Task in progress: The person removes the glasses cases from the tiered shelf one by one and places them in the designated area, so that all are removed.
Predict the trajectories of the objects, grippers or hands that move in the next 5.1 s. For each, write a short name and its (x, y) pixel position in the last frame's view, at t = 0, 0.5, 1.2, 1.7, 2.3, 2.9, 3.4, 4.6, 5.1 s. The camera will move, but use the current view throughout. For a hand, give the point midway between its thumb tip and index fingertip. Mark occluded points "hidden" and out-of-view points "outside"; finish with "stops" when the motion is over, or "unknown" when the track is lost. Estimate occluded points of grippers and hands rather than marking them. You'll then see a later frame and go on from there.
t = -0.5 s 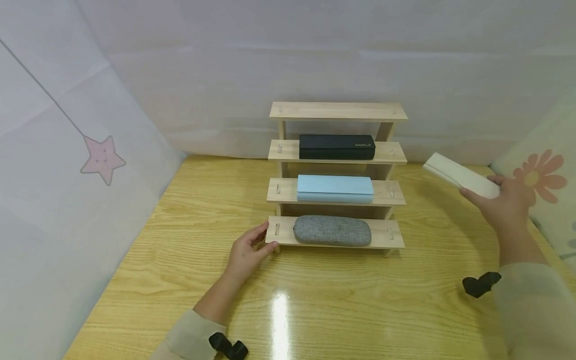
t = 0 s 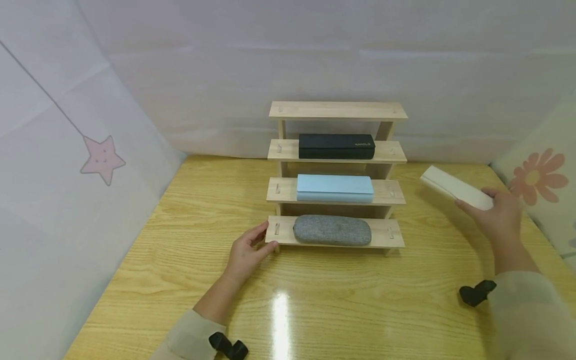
white glasses case: (456, 190) (452, 199) (448, 204) (447, 205) (451, 209) (452, 207) (453, 201) (447, 193) (447, 194)
right hand: (464, 195) (460, 204) (456, 209) (456, 211) (466, 219) (473, 216) (471, 212) (464, 187) (458, 159)

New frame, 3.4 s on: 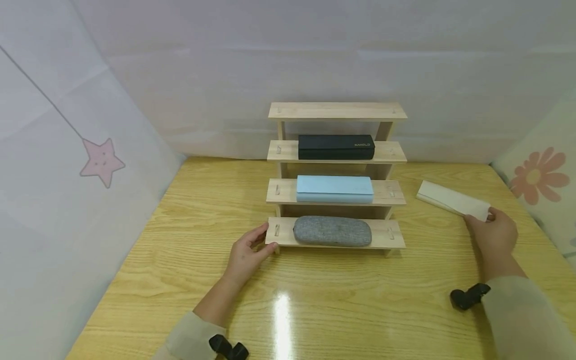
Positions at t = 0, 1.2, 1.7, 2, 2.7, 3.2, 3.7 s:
right hand: (472, 212) (465, 187) (458, 159) (445, 148) (409, 137) (380, 136) (356, 137)

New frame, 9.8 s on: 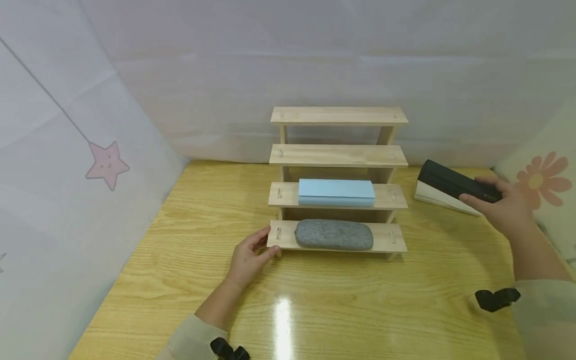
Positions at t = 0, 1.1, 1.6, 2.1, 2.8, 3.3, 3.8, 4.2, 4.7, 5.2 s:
black glasses case: (459, 185) (449, 208) (447, 213) (445, 214) (444, 216) (444, 216) (449, 218) (452, 217) (451, 214) (451, 209)
right hand: (460, 186) (452, 209) (450, 214) unknown

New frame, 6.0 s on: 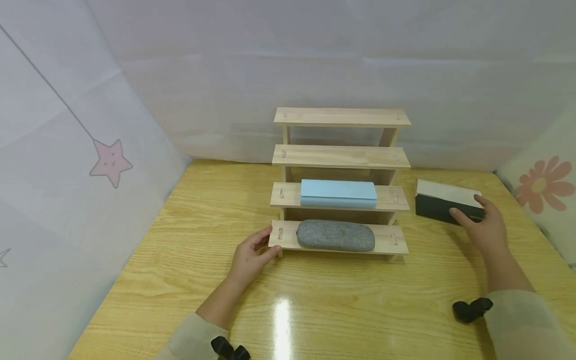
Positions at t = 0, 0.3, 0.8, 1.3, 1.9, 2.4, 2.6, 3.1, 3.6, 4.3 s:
right hand: (458, 202) (448, 196) (429, 187) (401, 186) (373, 191) (355, 190) (350, 191) (340, 192) stops

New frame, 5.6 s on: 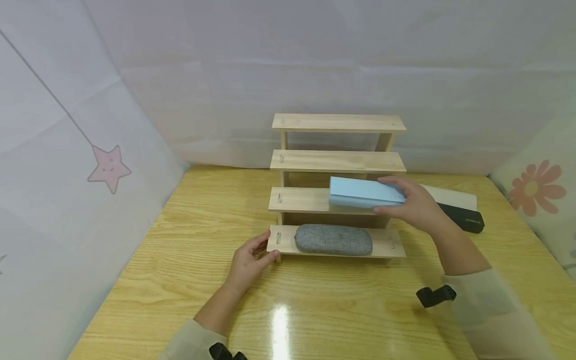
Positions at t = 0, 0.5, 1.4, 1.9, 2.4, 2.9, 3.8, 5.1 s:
light blue glasses case: (367, 195) (385, 194) (421, 195) (439, 198) (457, 203) (457, 214) (451, 231) (446, 238)
right hand: (368, 194) (387, 195) (423, 196) (444, 199) (459, 205) (460, 217) (453, 232) (448, 241)

